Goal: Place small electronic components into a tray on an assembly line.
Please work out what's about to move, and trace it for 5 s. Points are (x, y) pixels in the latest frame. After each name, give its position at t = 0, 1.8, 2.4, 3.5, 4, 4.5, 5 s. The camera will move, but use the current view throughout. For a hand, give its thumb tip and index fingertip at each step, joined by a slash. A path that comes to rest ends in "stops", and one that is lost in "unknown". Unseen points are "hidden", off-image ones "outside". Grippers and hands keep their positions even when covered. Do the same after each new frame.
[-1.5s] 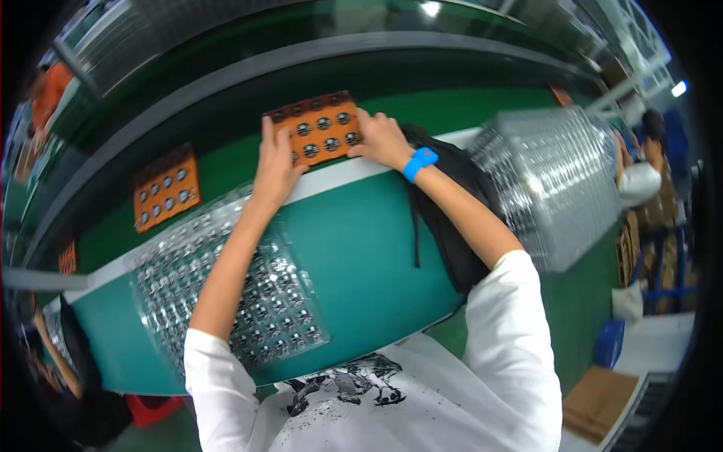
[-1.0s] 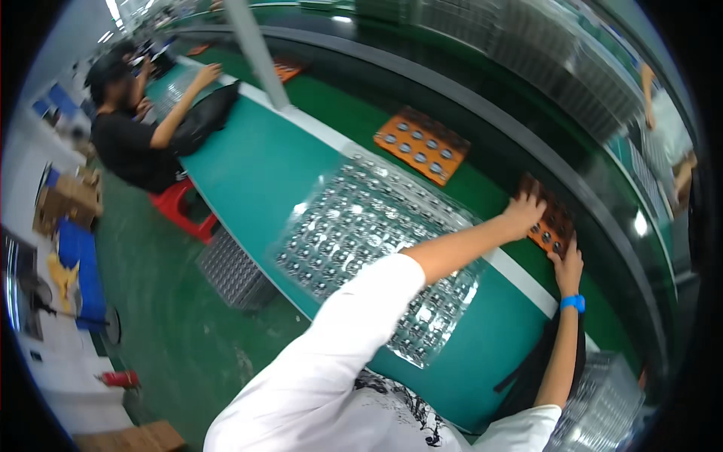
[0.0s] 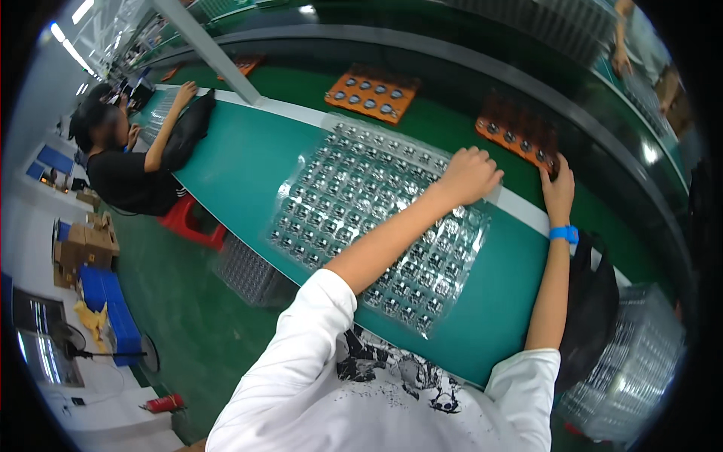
orange fixture tray: (517, 132) (435, 72) stops
left hand: (500, 175)/(486, 174) (470, 171)/(462, 171) (469, 171)/(465, 170) (470, 174)/(467, 171) (471, 173)/(467, 171) (468, 173)/(465, 171) (452, 168)/(451, 166)
right hand: (545, 167)/(559, 151) (492, 177)/(494, 180) (492, 180)/(492, 180) (500, 180)/(499, 182) (499, 182)/(498, 183) (498, 181)/(498, 187) (481, 179)/(480, 179)

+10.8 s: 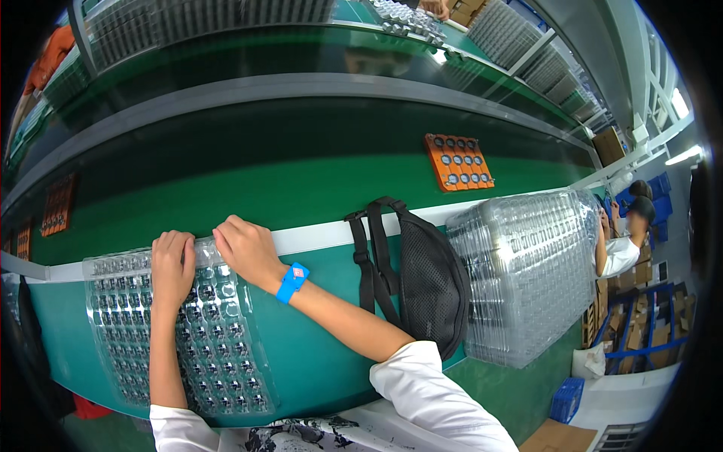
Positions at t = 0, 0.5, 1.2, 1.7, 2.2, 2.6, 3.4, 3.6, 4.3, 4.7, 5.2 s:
orange fixture tray: (459, 163) (459, 163) (459, 163) (459, 163) (459, 163) (459, 163) (401, 162) (393, 162) (405, 178) (382, 169) (361, 159)
small round electronic component: hidden hidden hidden (246, 330) (246, 329) (415, 183) (414, 174) (408, 176) (375, 188) (343, 200) (343, 200)
small round electronic component: hidden hidden hidden hidden (252, 349) hidden hidden hidden hidden (284, 319) (387, 176)

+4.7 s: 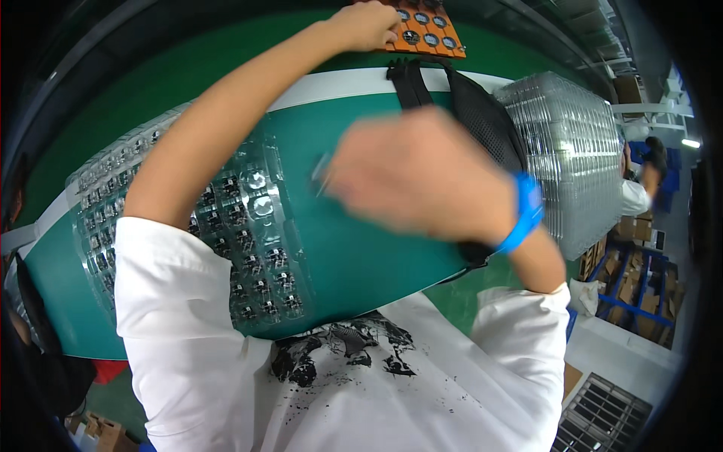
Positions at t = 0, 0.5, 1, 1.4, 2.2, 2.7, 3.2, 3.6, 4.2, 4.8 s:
orange fixture tray: (420, 27) (395, 16) (384, 22) (370, 19) (345, 16) stops
small round electronic component: (322, 175) (423, 37) (415, 35) (401, 33) (369, 31) stops
small round electronic component: hidden hidden hidden hidden (316, 8) (309, 14) (286, 15) (258, 18) stops
small round electronic component: hidden hidden hidden hidden hidden (395, 35) (189, 56) stops
small round electronic component: hidden hidden hidden hidden hidden (264, 209) (282, 203) (325, 33) (352, 6) (334, 9)
left hand: (385, 33)/(387, 29) (375, 38)/(387, 30) (285, 192)/(271, 179) (271, 265)/(271, 256) (317, 4)/(312, 2) (305, 13)/(302, 9) (301, 12)/(299, 10) (241, 43)/(238, 37) (282, 227)/(274, 221) (257, 45)/(249, 46)
right hand: (358, 179)/(353, 166) (430, 38)/(429, 35) (423, 34)/(423, 32) (404, 43)/(408, 40) (388, 81)/(384, 75) (408, 38)/(403, 35) (297, 218)/(305, 210) (336, 48)/(335, 41) (360, 6)/(354, 3) (348, 10)/(343, 3)

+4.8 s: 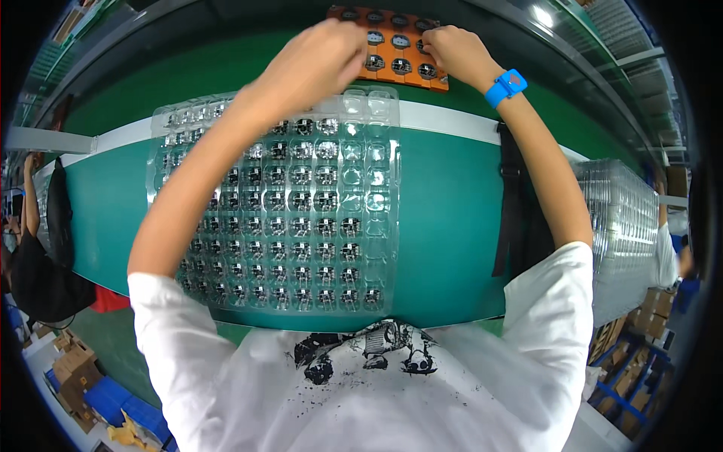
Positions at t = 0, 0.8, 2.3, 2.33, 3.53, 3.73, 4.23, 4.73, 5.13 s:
small round electronic component: (425, 46) (279, 36) stops
small round electronic component: hidden (338, 39) (239, 45) stops
small round electronic component: (372, 298) (362, 299) hidden hidden hidden (198, 23) stops
small round electronic component: hidden hidden (315, 142) (315, 142) (315, 142) (325, 141) (288, 63) (229, 49) (196, 44)
small round electronic component: hidden hidden hidden hidden hidden hidden (169, 112) (169, 112) (197, 101)
left hand: (359, 63)/(352, 61) (335, 36)/(332, 36) (257, 20)/(260, 19) (259, 19)/(263, 18) (254, 31)/(255, 26) (239, 24)/(241, 19) (237, 25)/(240, 22) (225, 30)/(232, 21) (192, 114)/(193, 107)
right hand: (436, 50)/(433, 43) (382, 324)/(378, 315) (372, 139)/(371, 131) (362, 78)/(362, 69) (331, 79)/(339, 76) (344, 162)/(352, 154) (315, 66)/(321, 61) (261, 18)/(267, 18) (269, 12)/(274, 12)

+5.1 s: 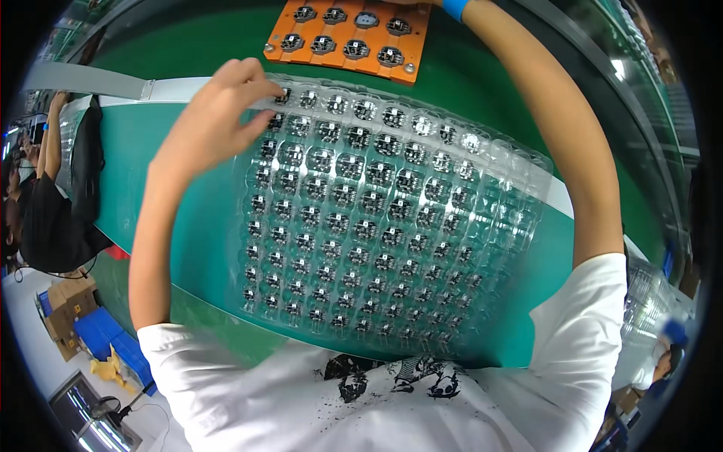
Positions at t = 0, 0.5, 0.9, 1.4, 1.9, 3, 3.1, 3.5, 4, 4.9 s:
small round electronic component: (285, 11) outside outside outside outside outside outside outside outside hidden
small round electronic component: (281, 96) (287, 45) (292, 18) (224, 20) stops
left hand: (264, 102)/(267, 93) (297, 11)/(297, 5) (287, 16)/(290, 14) outside outside (168, 56)/(173, 36) (172, 43)/(183, 28) (171, 39)/(181, 29) (153, 65)/(163, 57) (170, 59)/(180, 58)
right hand: outside outside (475, 4)/outside (535, 64)/(529, 56) (546, 76)/(539, 68) (544, 69)/(541, 89) (530, 74)/(532, 97) (525, 75)/(528, 100) (527, 77)/(530, 101) (524, 72)/(525, 95)

